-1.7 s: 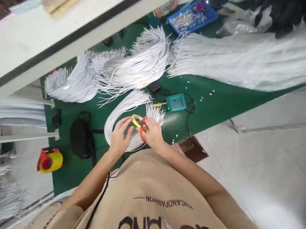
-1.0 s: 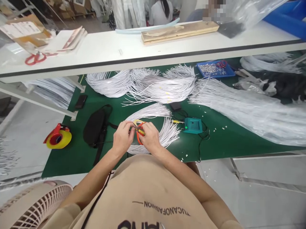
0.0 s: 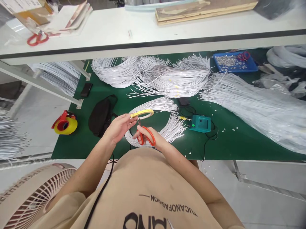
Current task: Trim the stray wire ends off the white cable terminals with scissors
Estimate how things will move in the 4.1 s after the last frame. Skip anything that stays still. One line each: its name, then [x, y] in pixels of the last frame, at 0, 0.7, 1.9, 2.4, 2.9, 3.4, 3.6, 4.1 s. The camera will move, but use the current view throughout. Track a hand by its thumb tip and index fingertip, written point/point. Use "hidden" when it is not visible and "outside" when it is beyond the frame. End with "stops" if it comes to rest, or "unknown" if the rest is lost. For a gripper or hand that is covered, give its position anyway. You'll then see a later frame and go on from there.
red-handled scissors: [144, 133] [147, 126] [144, 116] [143, 117] [144, 114] [146, 117] [146, 121] [143, 126]
right hand: [138, 125]/[135, 141] [139, 119]/[141, 125] [143, 117]/[144, 117] [142, 117]/[144, 117] [141, 114]/[143, 115] [144, 118]/[145, 119] [146, 122]/[147, 123] [142, 126]/[144, 126]

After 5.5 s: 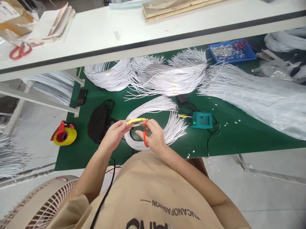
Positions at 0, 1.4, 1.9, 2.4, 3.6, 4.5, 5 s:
red-handled scissors: [145, 132] [140, 121] [140, 121] [140, 119] [141, 137] [141, 147] [136, 149]
thin yellow tape roll: [137, 122] [136, 119] [136, 119] [135, 117] [139, 129] [131, 125] [133, 125]
right hand: [138, 131]/[139, 126] [139, 121]/[140, 121] [140, 121]/[140, 121] [138, 119]/[139, 119] [140, 137]/[141, 136] [130, 140]/[131, 154] [126, 142]/[127, 159]

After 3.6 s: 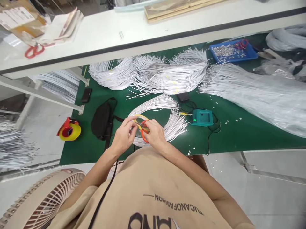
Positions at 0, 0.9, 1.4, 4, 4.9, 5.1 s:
red-handled scissors: [143, 129] [143, 136] [139, 138] [138, 118] stops
thin yellow tape roll: [141, 122] [135, 116] stops
left hand: [137, 128]/[139, 128] [124, 119]/[125, 120] [125, 120]/[126, 122] unknown
right hand: [142, 129]/[143, 129] [134, 129]/[134, 142] [129, 130]/[130, 147] [137, 118]/[139, 117] stops

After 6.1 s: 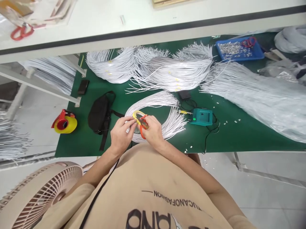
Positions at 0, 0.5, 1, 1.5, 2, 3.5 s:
red-handled scissors: [142, 125] [139, 129] [139, 128] [139, 129] [137, 130] [137, 135]
thin yellow tape roll: [140, 118] [139, 123] [139, 123] [138, 125] [135, 127] [132, 115]
left hand: [135, 125]/[138, 121] [133, 126]/[135, 126] [132, 128]/[135, 125] [131, 127]/[134, 126] [130, 127]/[132, 124] [122, 118]/[125, 119]
right hand: [139, 124]/[142, 125] [138, 127]/[140, 128] [138, 128]/[139, 128] [139, 128]/[138, 128] [134, 128]/[138, 131] [127, 127]/[127, 143]

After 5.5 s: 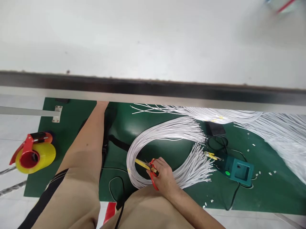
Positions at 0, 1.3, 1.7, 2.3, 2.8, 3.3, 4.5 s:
red-handled scissors: [153, 171] [153, 169] [151, 169] [150, 176] [162, 203] outside outside
thin yellow tape roll: [144, 165] [145, 163] [143, 163] [141, 169] [152, 193] outside outside
right hand: [151, 170]/[153, 173] [151, 168]/[153, 170] [149, 168]/[151, 170] [148, 174]/[150, 177] [155, 201]/[163, 209] outside outside

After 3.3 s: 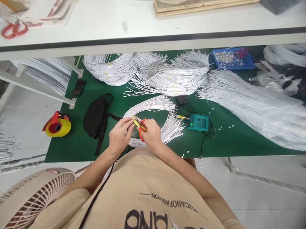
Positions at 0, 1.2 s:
red-handled scissors: [141, 127] [135, 139]
thin yellow tape roll: [138, 123] [134, 117]
left hand: [133, 126]/[137, 121] [123, 120]/[125, 120]
right hand: [139, 127]/[141, 128] [125, 134]/[126, 147]

